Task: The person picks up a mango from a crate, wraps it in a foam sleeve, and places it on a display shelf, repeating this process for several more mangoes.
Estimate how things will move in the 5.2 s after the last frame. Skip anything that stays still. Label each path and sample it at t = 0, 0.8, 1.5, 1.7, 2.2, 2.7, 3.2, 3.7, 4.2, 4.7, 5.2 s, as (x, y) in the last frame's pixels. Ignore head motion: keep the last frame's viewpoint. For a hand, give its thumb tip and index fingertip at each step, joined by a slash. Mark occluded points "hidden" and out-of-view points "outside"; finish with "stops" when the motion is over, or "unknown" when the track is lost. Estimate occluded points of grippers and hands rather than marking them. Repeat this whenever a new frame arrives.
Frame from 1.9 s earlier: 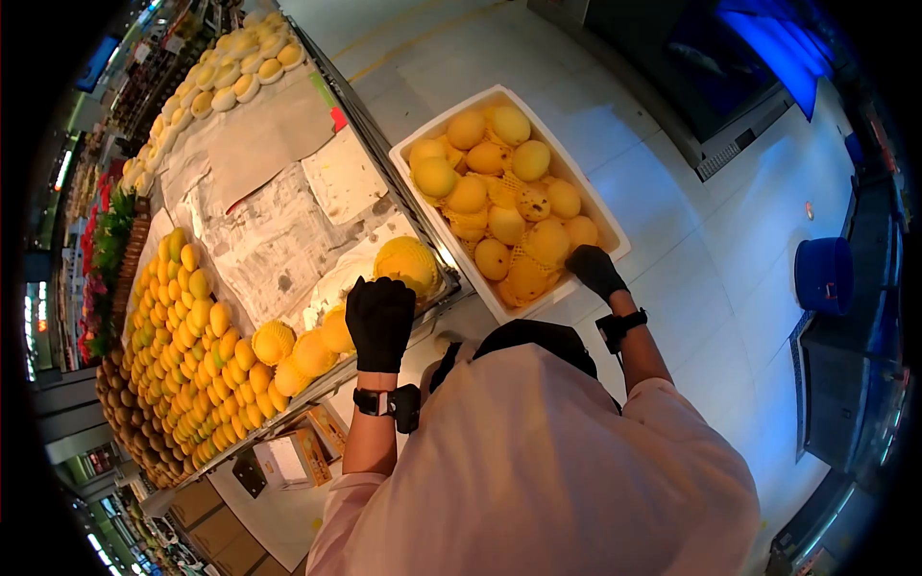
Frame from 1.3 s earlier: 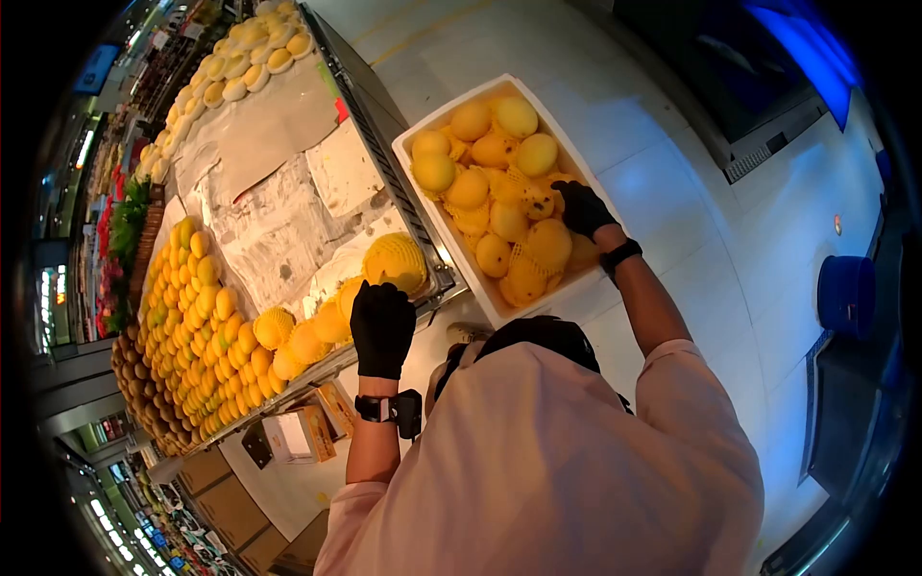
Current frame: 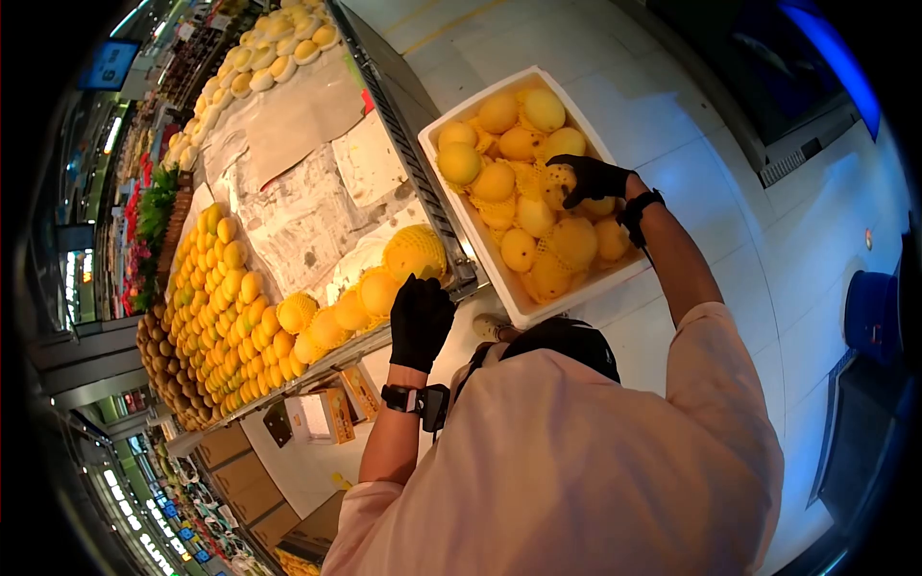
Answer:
yellow mango with dark spots: (559, 183) (631, 198) (606, 210) (574, 209) (522, 216) (512, 208) (502, 203) (502, 197) (495, 191) (432, 244) (372, 314)
yellow foam net sleeve: (494, 210) (510, 217) (528, 182) (518, 177) (486, 196) (469, 186) (482, 190) (478, 184) (471, 186) (443, 253) (383, 308)
left hand: (414, 277)/(418, 290) (530, 198)/(533, 189) (511, 184)/(502, 173) (499, 179)/(487, 171) (469, 209)/(483, 187) (482, 246)/(498, 204) (487, 231)/(463, 195) (467, 211)/(455, 184) (449, 200)/(458, 186) (420, 256)/(441, 224) (368, 317)/(368, 284)
right hand: (569, 206)/(549, 168) (612, 228)/(626, 192) (614, 225)/(596, 218) (571, 239)/(563, 217) (530, 238)/(521, 203) (496, 234)/(514, 186) (496, 236)/(510, 179) (497, 233)/(518, 167) (507, 221)/(522, 165) (465, 276)/(463, 195) (393, 337)/(368, 280)

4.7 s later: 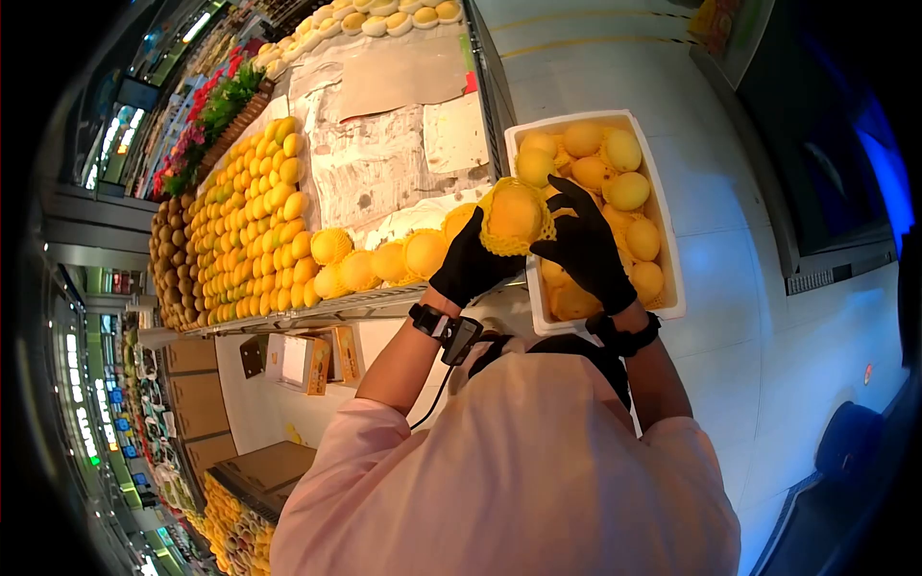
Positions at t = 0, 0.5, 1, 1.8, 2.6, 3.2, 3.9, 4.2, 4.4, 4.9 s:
yellow mango with dark spots: (514, 215) (444, 258) (378, 265) (351, 237) stops
yellow foam net sleeve: (513, 230) (439, 261) (375, 267) (352, 241) (352, 240) (365, 240) (358, 236) stops
left hand: (497, 223)/(520, 206) (422, 262)/(429, 235) (357, 271)/(356, 254) (351, 290)/(333, 264) (353, 290)/(333, 266) (354, 290)/(334, 264) (326, 280)/(312, 261) (324, 280)/(316, 269) (320, 286)/(318, 290) (326, 292)/(323, 302)
right hand: (532, 254)/(554, 186) (438, 289)/(436, 228) (353, 287)/(356, 245) (350, 251)/(335, 232) (342, 259)/(343, 229) (347, 253)/(356, 225) (341, 227)/(357, 219) (344, 226)/(358, 219) (338, 219)/(355, 226) (395, 275)/(408, 285)

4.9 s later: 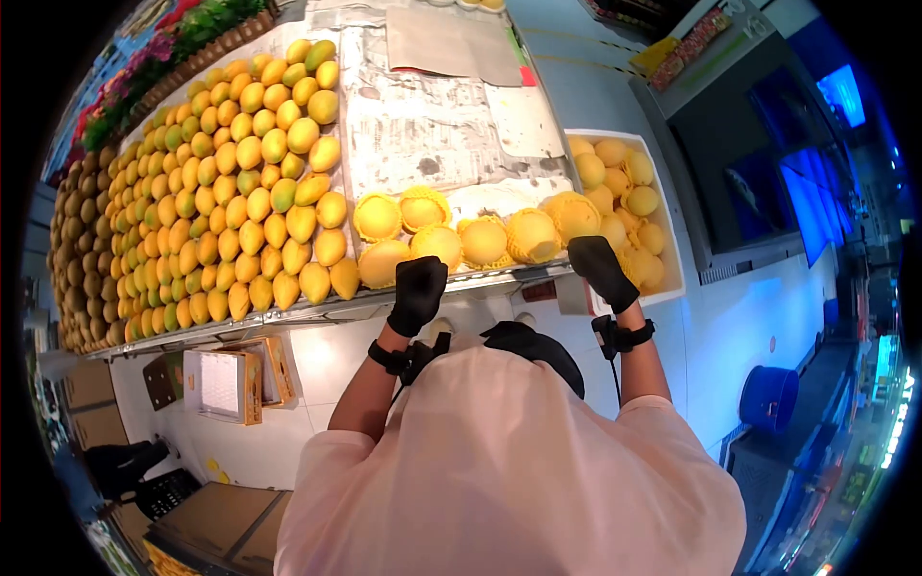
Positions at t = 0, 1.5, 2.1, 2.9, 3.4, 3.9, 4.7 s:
large yellow mango: hidden (648, 263) (642, 263) (637, 261) (649, 256) (712, 227) (714, 230)
left hand: (445, 270)/(434, 284) (588, 268)/(583, 296) (629, 285)/(627, 306) (632, 283)/(627, 303) (631, 282)/(628, 300) (678, 247)/(674, 232) (717, 232)/(706, 229)
right hand: (569, 251)/(576, 262) (647, 299)/(649, 294) (628, 264)/(640, 244) (627, 280)/(631, 249) (640, 265)/(649, 240) (698, 244)/(712, 217) (714, 250)/(731, 220)

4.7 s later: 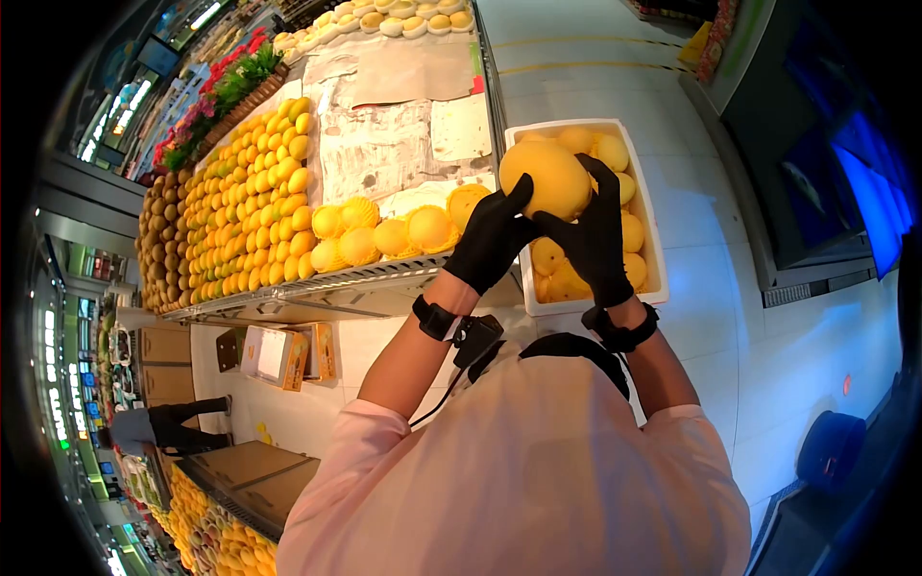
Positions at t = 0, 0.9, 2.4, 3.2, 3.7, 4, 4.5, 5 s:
large yellow mango: (545, 180) (538, 193) (462, 231) (513, 226) (508, 213) (499, 200) (538, 176) (551, 173)
yellow foam net sleeve: hidden hidden (583, 267) (551, 188) (538, 173) (538, 174) (527, 201) (523, 196)
left hand: (521, 179)/(546, 184) (563, 233)/(524, 157) (495, 239)/(472, 213) (493, 227)/(510, 214) (490, 211)/(511, 205) (501, 202)/(497, 189) (504, 185)/(498, 168) (515, 191)/(503, 175)
right hand: (543, 206)/(581, 161) (524, 234)/(561, 168) (594, 248)/(587, 245) (567, 194)/(570, 190) (555, 204)/(557, 188) (534, 208)/(545, 186) (529, 207)/(552, 149) (553, 202)/(550, 173)

